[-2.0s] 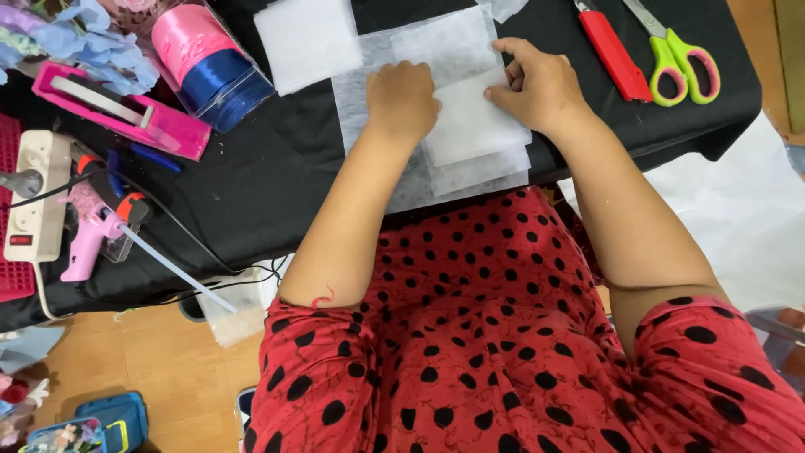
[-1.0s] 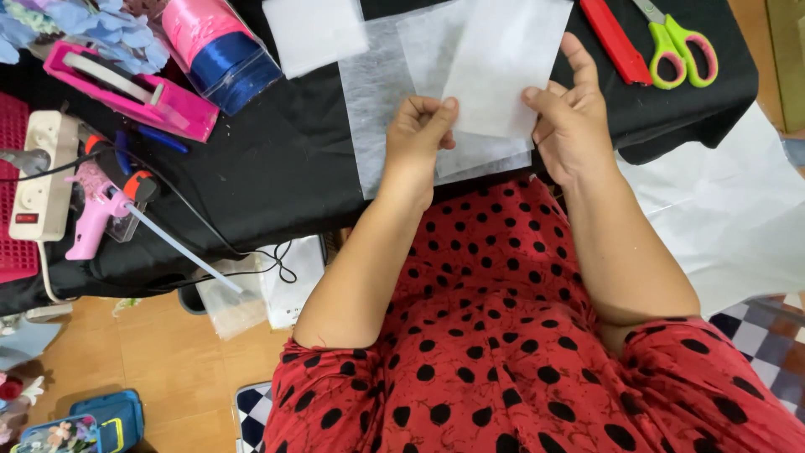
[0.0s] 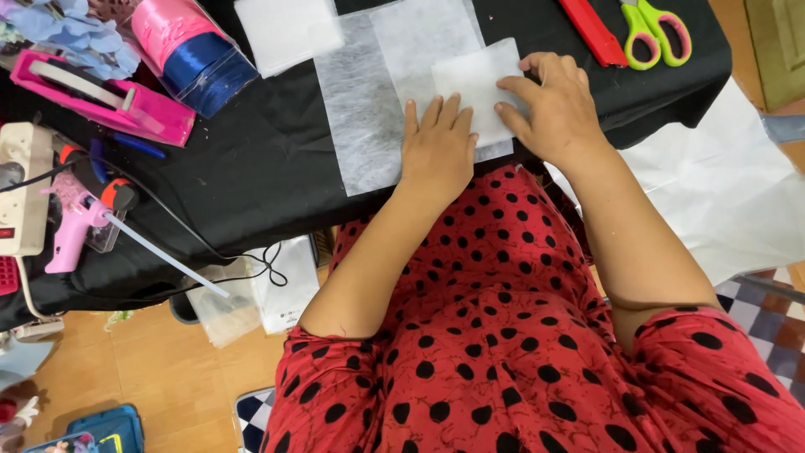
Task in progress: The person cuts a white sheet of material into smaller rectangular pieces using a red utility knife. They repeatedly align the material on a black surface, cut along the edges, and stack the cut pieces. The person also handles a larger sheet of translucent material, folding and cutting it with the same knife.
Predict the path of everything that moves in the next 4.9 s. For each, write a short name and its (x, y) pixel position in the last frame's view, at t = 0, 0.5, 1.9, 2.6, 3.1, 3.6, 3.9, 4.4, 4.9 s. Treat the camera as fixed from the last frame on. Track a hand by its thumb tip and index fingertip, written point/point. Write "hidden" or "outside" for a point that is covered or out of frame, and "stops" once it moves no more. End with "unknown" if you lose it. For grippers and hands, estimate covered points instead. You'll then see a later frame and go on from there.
red utility knife: (582, 15) (582, 15) (582, 15) (619, 65) (561, 219) (550, 205) (553, 216) (534, 172) (554, 158)
small white folded sheet: (479, 91) (481, 94) (483, 94) (496, 89) stops
left hand: (473, 136)/(469, 110) (476, 135)/(470, 108) (489, 91)/(469, 56) stops
right hand: (499, 107)/(501, 83) (501, 108)/(508, 86) (503, 107)/(511, 80) (599, 96)/(593, 77) (564, 232)/(542, 227) (551, 216)/(531, 212) (555, 232)/(537, 224) (531, 180)/(517, 181) (553, 170)/(551, 186)

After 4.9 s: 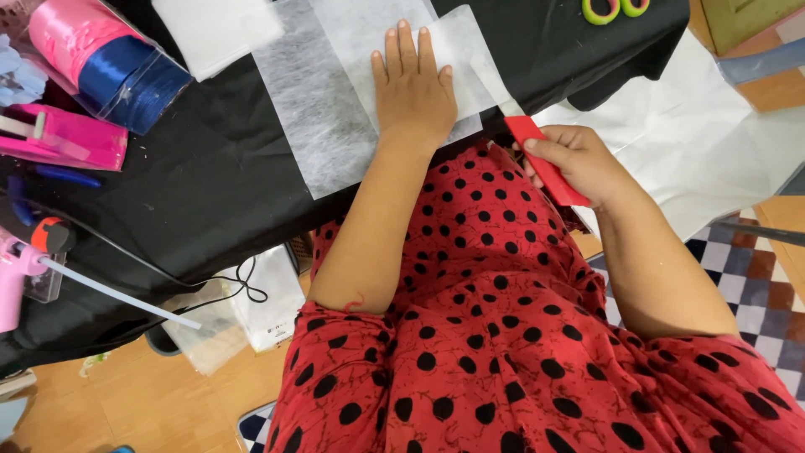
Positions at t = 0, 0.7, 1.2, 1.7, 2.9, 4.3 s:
red utility knife: (525, 131) (521, 121) (539, 125) (513, 104) (533, 79) (541, 18)
right hand: (526, 144)/(525, 160) (513, 150)/(521, 153) (544, 151)/(554, 109) (526, 137)/(527, 101) (552, 106)/(548, 81) (554, 49)/(556, 14)

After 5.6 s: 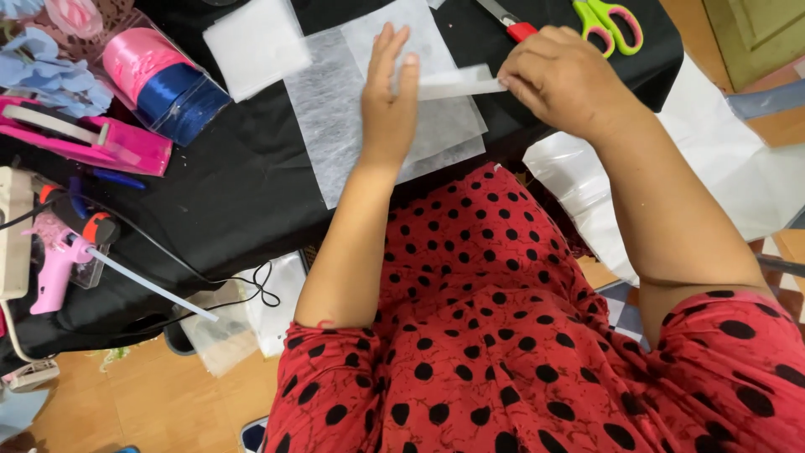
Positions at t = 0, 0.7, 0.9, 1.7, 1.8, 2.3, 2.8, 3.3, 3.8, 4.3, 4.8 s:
small white folded sheet: (450, 86) (290, 132) (270, 123) (204, 15) (222, 33) (235, 36) (261, 58) stops
small white folded sheet: (425, 69) (425, 69) (425, 69) (425, 69) (425, 69) (425, 69) (425, 69) (419, 95) (425, 101) (423, 102) (429, 107)
left hand: (411, 59)/(409, 29) (248, 103)/(327, 94) (292, 130)/(264, 85) (225, 87)/(167, 61) (245, 104)/(184, 73) (322, 142)/(306, 114) (390, 168)/(378, 133) (414, 173)/(413, 164) (415, 174)/(413, 166) (422, 175)/(418, 170) (404, 128)/(403, 121)
right hand: (503, 77)/(507, 79) (377, 110)/(382, 128) (350, 165)/(344, 133) outside (261, 11)/outside (272, 14)/outside outside (479, 157)/(467, 137) (474, 160)/(462, 139) (482, 153)/(473, 144) (473, 100)/(473, 87)

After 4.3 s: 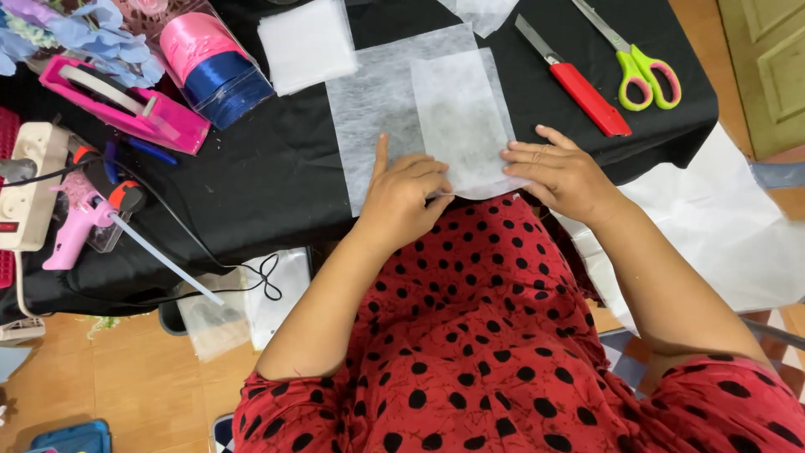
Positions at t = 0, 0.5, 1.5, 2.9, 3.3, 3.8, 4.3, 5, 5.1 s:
small white folded sheet: (467, 123) (463, 129) (447, 110) (472, 114) (457, 94) (417, 136) (407, 141) stops
left hand: (451, 195)/(448, 190) (443, 146)/(443, 139) (438, 154)/(429, 116) (417, 108)/(429, 107) (406, 113)/(410, 115) (395, 149)/(393, 155) (404, 143)/(410, 95) (441, 148)/(435, 116) (440, 148)/(436, 117)
right hand: (513, 182)/(506, 172) (513, 129)/(515, 116) (489, 114)/(486, 88) (496, 108)/(487, 81) (497, 127)/(502, 102) (441, 182)/(448, 161) (445, 183)/(446, 162) (448, 189)/(454, 156) (449, 189)/(455, 155)

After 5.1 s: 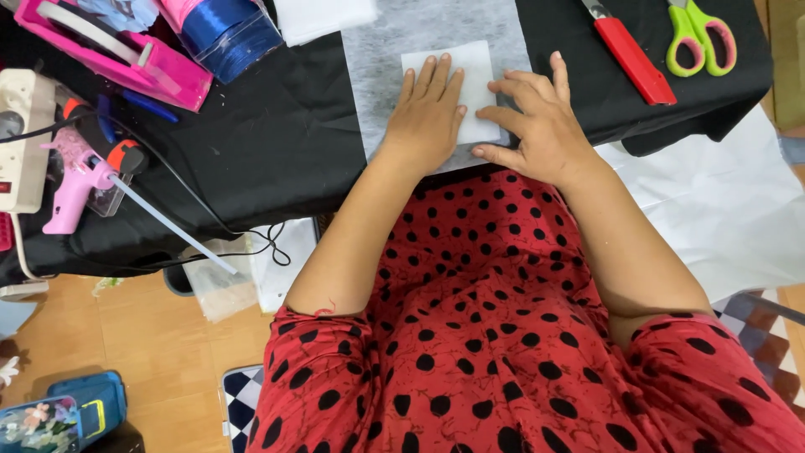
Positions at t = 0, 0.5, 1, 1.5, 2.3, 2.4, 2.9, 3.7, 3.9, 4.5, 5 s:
red utility knife: (615, 34) (616, 35) (561, 178) (517, 217) (503, 175) (498, 178) (496, 159) (498, 159) (509, 155) (500, 141) (515, 143)
right hand: (473, 152)/(481, 114) (616, 62)/(644, 38) (555, 215)/(554, 200) (510, 239)/(511, 234) (500, 186)/(491, 187) (496, 189)/(487, 193) (496, 166)/(482, 174) (502, 169)/(488, 175) (515, 165)/(501, 174) (500, 148)/(493, 162) (517, 150)/(512, 168)

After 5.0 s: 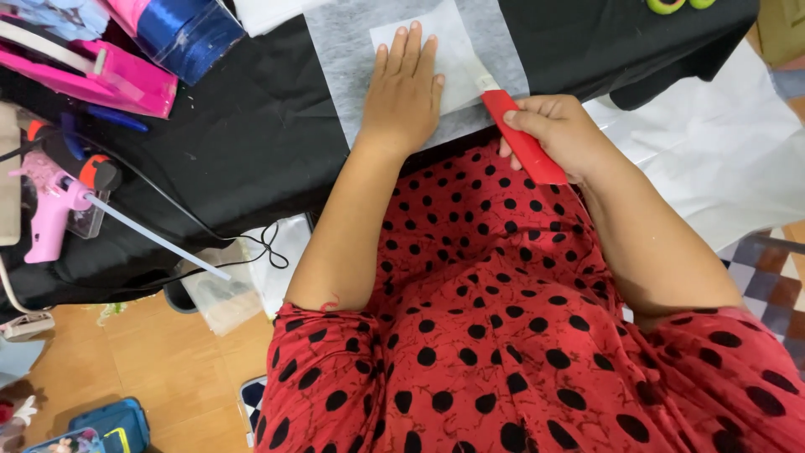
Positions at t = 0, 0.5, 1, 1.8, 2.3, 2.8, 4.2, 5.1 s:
red utility knife: (502, 107) (492, 104) (489, 80) (494, 51) outside outside stops
small white folded sheet: (428, 58) (429, 63) (429, 62) (428, 62) (428, 65) (429, 67) outside outside
left hand: (440, 77)/(431, 37) (441, 77)/(431, 37) (441, 77)/(432, 38) (439, 77)/(432, 40) (439, 77)/(431, 39) (439, 76)/(431, 39) (362, 122)/(359, 95) (356, 114)/(358, 104)
right hand: (505, 115)/(502, 134) (504, 115)/(502, 130) (486, 88)/(488, 111) (488, 72)/(491, 96) (563, 27)/(557, 41) outside outside outside

